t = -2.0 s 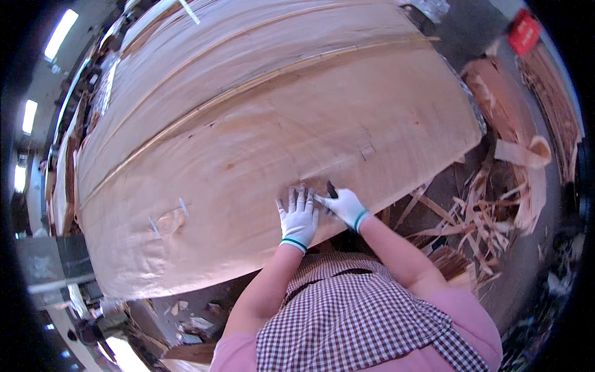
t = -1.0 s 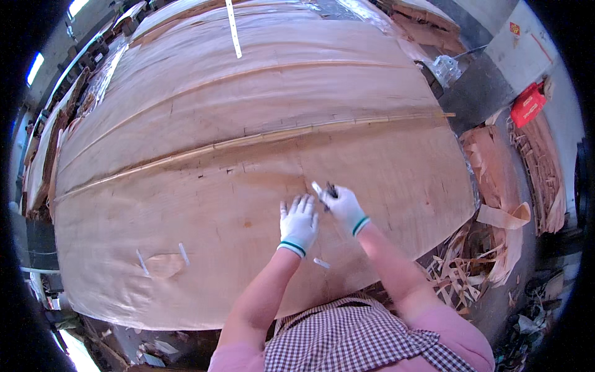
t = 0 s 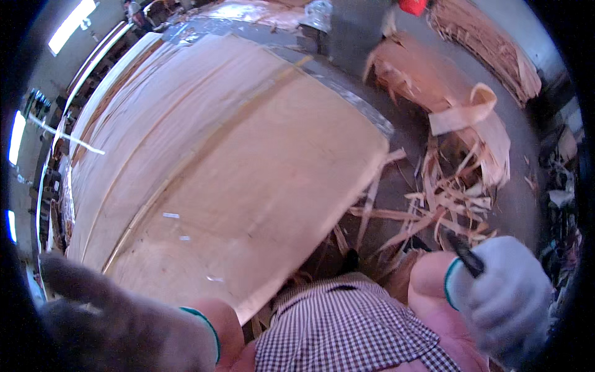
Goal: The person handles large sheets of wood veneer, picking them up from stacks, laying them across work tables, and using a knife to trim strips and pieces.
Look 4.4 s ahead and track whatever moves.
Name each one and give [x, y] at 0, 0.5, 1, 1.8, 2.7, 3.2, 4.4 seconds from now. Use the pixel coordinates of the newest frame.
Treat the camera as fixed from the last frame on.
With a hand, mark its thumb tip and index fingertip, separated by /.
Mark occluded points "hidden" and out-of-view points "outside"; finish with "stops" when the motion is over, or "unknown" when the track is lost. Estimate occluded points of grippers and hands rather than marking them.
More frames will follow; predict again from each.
black utility knife: [467, 256] [575, 197] [559, 105] [502, 20] [315, 65] [283, 42] [317, 26]
long bamboo pole: [186, 167] [186, 167] [186, 167] [186, 167] [186, 167] [220, 83] [287, 9]
large wood veneer sheet: [232, 195] [232, 195] [232, 195] [232, 195] [232, 195] [217, 93] [221, 35]

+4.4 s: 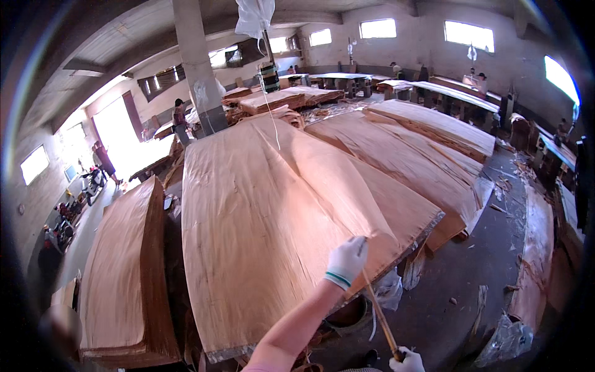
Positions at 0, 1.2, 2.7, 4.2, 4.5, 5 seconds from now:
black utility knife: [400, 355] outside hidden hidden hidden hidden
long bamboo pole: [374, 302] outside [80, 350] hidden hidden [93, 361]
large wood veneer sheet: [270, 214] [137, 280] [83, 283] [107, 292] [108, 292] [118, 308]
left hand: [365, 244]/[365, 240] [153, 357]/[151, 350] [80, 331]/[79, 327] [95, 344]/[95, 345] [93, 342]/[92, 343] [95, 348]/[95, 348]
right hand: [394, 359]/[394, 352] outside [141, 332]/[142, 334] [149, 342]/[151, 343] [148, 345]/[151, 346] [149, 347]/[150, 350]

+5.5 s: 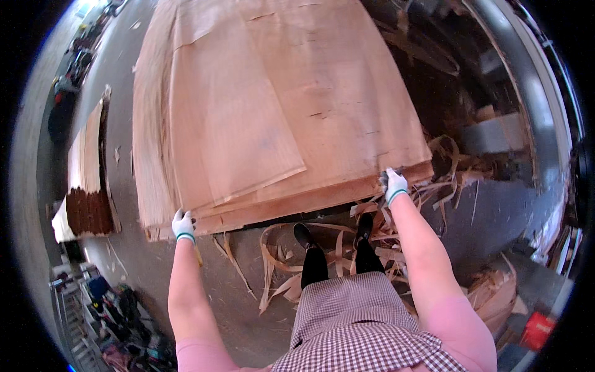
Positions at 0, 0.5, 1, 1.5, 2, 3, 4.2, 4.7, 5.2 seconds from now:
black utility knife: [384, 179] [394, 187] [356, 240] [249, 255] [223, 246] [351, 304] [345, 315] [352, 331] hidden
long bamboo pole: [198, 256] [200, 250] [203, 245] [203, 245] [203, 245] [286, 147] [328, 144] [342, 155] [316, 176]
large wood veneer sheet: [279, 93] [283, 86] [262, 50] [213, 62] [236, 54] stops
left hand: [189, 211]/[183, 207] [209, 212]/[200, 202] [266, 182]/[251, 170] [131, 213]/[129, 203] [157, 239]/[153, 234] [244, 294]/[244, 281] [234, 293]/[233, 288] [256, 292]/[255, 285] [273, 287]/[275, 282]
right hand: [387, 167]/[386, 170] [401, 176]/[397, 177] [353, 236]/[350, 236] [236, 237]/[238, 240] [215, 229]/[211, 228] [342, 306]/[348, 299] [338, 316]/[342, 314] [344, 331]/[346, 331] [365, 315]/[370, 307]

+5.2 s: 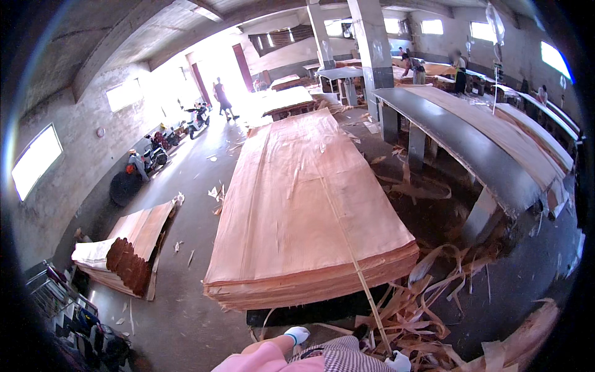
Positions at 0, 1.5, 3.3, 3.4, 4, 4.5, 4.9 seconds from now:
black utility knife: hidden [545, 273] [561, 198] [561, 197] [564, 191] [560, 182] [558, 187]
long bamboo pole: [346, 237] [500, 171] [530, 160] [530, 160] [530, 152] [547, 185] [546, 174]
large wood veneer sheet: [488, 126] [488, 126] [530, 155] [530, 155] [533, 152] [541, 137] [537, 141]
left hand: [308, 334]/[310, 335] [520, 190]/[521, 198] [537, 198]/[531, 194] [536, 198]/[530, 194] [540, 186]/[539, 185] [551, 155]/[549, 153] [554, 167]/[553, 167]
right hand: [388, 358]/[392, 353] [542, 272]/[543, 275] [560, 199]/[560, 201] [560, 198]/[560, 201] [562, 193]/[562, 193] [560, 182]/[560, 183] [557, 186]/[557, 188]

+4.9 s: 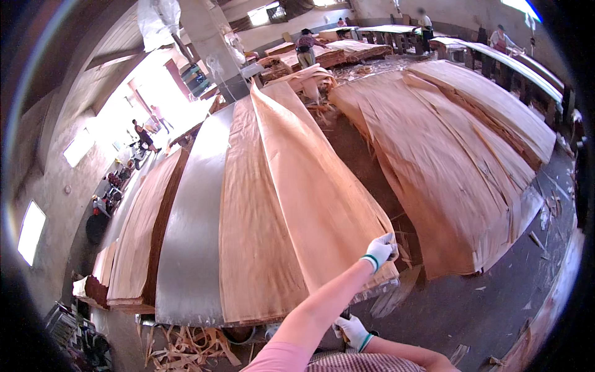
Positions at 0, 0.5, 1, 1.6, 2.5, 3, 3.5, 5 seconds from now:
black utility knife: [344, 318] [340, 287] [397, 267] [306, 298] [249, 342] [252, 314] [203, 303] outside
long bamboo pole: [323, 275] [306, 251] [298, 213] [205, 248] [198, 347] [318, 173] stops
large wood veneer sheet: [316, 186] [317, 204] [318, 196] [278, 202] [267, 226] [257, 216] [246, 216] [223, 208]
left hand: [394, 244]/[395, 240] [308, 216]/[310, 213] [308, 214]/[310, 215] [216, 248]/[221, 242] [190, 301]/[193, 289] [193, 287]/[190, 282] [198, 297]/[204, 290] [175, 343]/[179, 345]
right hand: [335, 318]/[334, 322] [342, 288]/[328, 296] [389, 268]/[397, 264] [308, 291]/[301, 283] [248, 341]/[246, 335] [248, 314]/[250, 308] [202, 304]/[204, 299] outside

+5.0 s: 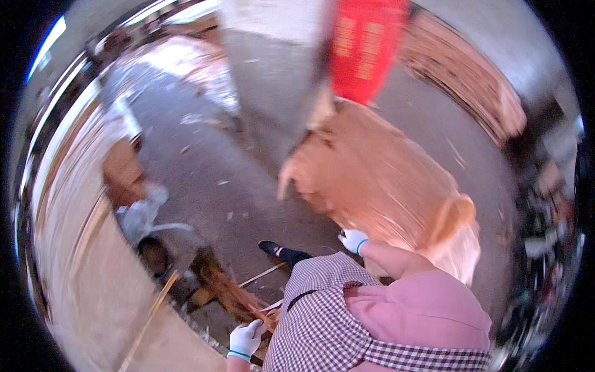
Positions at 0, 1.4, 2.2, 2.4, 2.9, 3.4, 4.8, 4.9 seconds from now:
black utility knife: [341, 232] [417, 275] hidden hidden hidden hidden hidden hidden
curled veneer strip: [453, 221] [434, 242] outside hidden hidden hidden hidden hidden
left hand: [261, 328]/[261, 322] outside/[326, 370] outside outside outside outside unknown
right hand: [339, 239]/[344, 238] [413, 267]/[412, 261] unknown

